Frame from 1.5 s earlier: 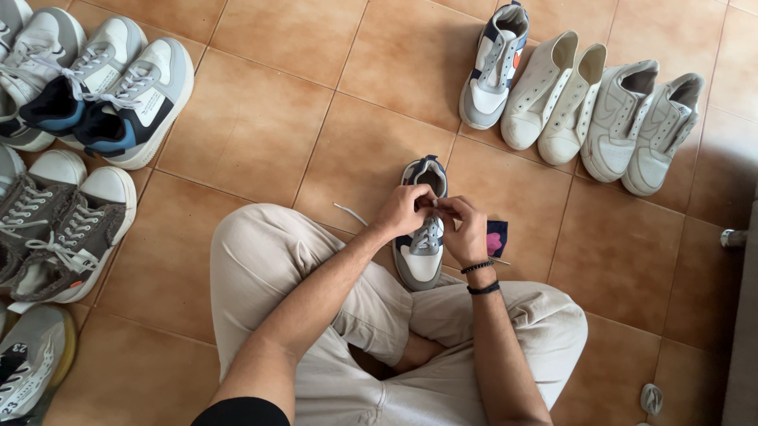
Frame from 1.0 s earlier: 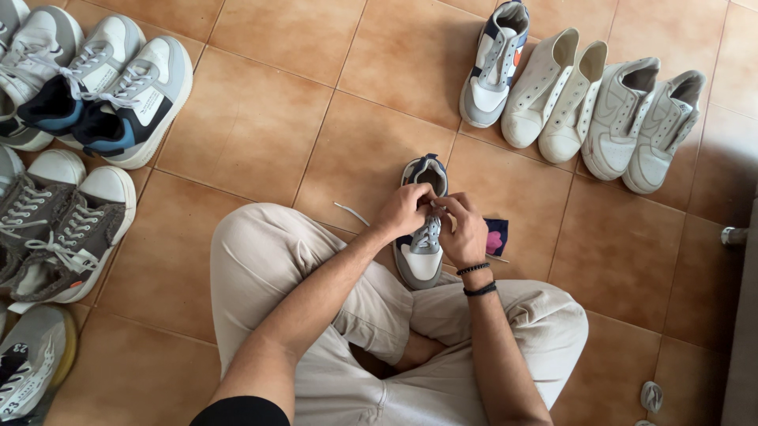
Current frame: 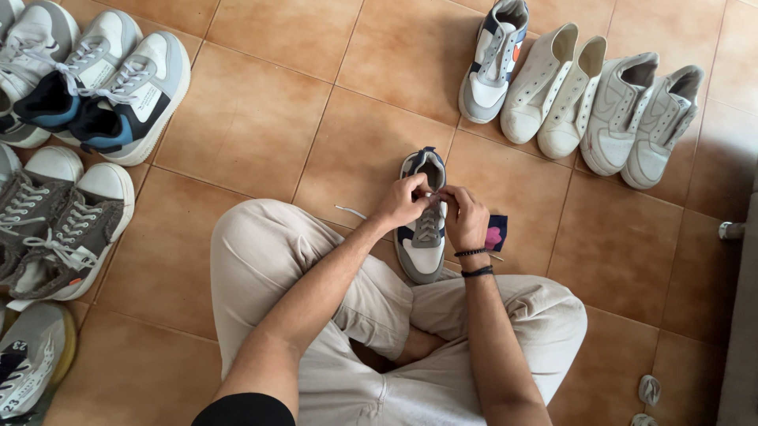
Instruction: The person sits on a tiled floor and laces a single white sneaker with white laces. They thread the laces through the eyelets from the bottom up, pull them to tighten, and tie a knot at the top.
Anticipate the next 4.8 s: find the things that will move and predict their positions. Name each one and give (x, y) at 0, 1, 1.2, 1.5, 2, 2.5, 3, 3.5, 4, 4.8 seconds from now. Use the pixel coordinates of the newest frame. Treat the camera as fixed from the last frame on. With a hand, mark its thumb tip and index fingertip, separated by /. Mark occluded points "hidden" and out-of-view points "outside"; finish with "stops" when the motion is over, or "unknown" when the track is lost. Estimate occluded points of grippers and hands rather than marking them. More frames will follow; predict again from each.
white, navy and orange sneaker: (422, 221) (418, 219) (418, 218) (419, 219) (419, 221) (425, 224) (421, 222) (418, 222) (416, 224) (405, 242)
white shoelace: (430, 215) (423, 220) (424, 218) (424, 218) (429, 212) (434, 225) (429, 218) (424, 221) (422, 219) (406, 236)
left hand: (435, 198)/(425, 194) (427, 191)/(420, 191) (429, 194)/(420, 193) (427, 195)/(419, 194) (423, 193)/(423, 190) (431, 201)/(430, 201) (427, 193)/(424, 190) (433, 194)/(425, 194) (427, 189)/(419, 189) (380, 217)/(388, 206)
right hand: (446, 195)/(445, 192) (432, 200)/(441, 183) (435, 196)/(446, 184) (434, 198)/(436, 187) (428, 199)/(431, 192) (441, 209)/(443, 202) (440, 209)/(459, 202) (431, 203)/(437, 209) (433, 224)/(434, 228) (422, 241)/(423, 237)

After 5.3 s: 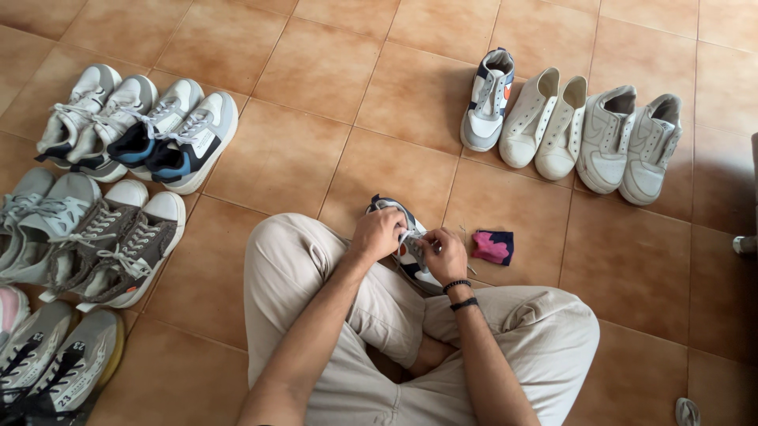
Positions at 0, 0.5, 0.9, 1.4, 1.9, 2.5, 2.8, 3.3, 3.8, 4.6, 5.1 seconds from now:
left hand: (404, 228)/(402, 226) (400, 224)/(400, 214) (384, 205)/(380, 204) (383, 206)/(382, 204) (392, 216)/(387, 215) (372, 202)/(376, 207) (378, 204)/(373, 209) (364, 196)/(358, 191) (396, 221)/(398, 220) (372, 195)/(373, 202) (369, 196)/(371, 202)
right hand: (418, 241)/(426, 242) (430, 236)/(434, 237) (431, 246)/(437, 243) (438, 241)/(443, 239) (439, 241)/(445, 237) (440, 241)/(443, 238) (441, 243)/(446, 234) (440, 245)/(438, 234) (430, 238)/(434, 235) (442, 238)/(444, 242) (444, 240)/(444, 246)

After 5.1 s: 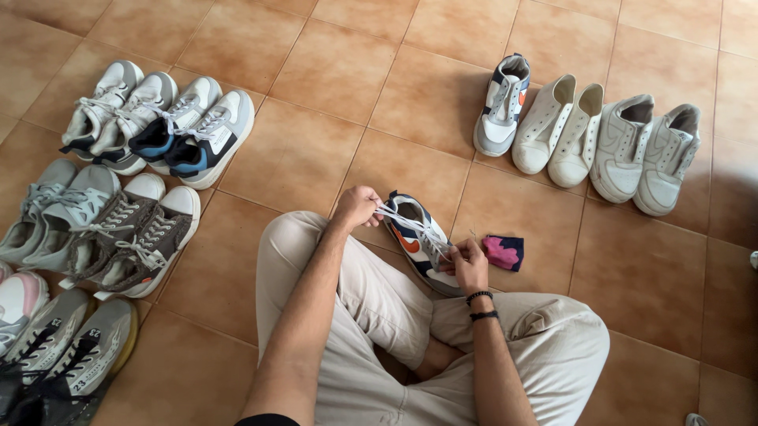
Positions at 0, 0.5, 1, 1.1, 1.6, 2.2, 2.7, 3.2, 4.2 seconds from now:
white shoelace: (423, 232) (423, 232) (426, 237) (426, 237) (430, 238) (431, 236) (429, 237) (429, 240) (446, 234)
left hand: (378, 199)/(381, 206) (381, 202)/(380, 202) (397, 200)/(394, 189) (415, 232)/(412, 207) (402, 223)/(402, 226) (391, 212)/(387, 212) (391, 211)/(389, 217) (410, 208)/(417, 207) (434, 228)/(436, 219)
right hand: (453, 246)/(453, 251) (458, 249)/(458, 254) (465, 244)/(465, 239) (445, 248)/(450, 237) (453, 242)/(453, 243) (463, 251)/(461, 249) (460, 256)/(458, 249) (453, 254)/(449, 261) (449, 234)/(460, 226)

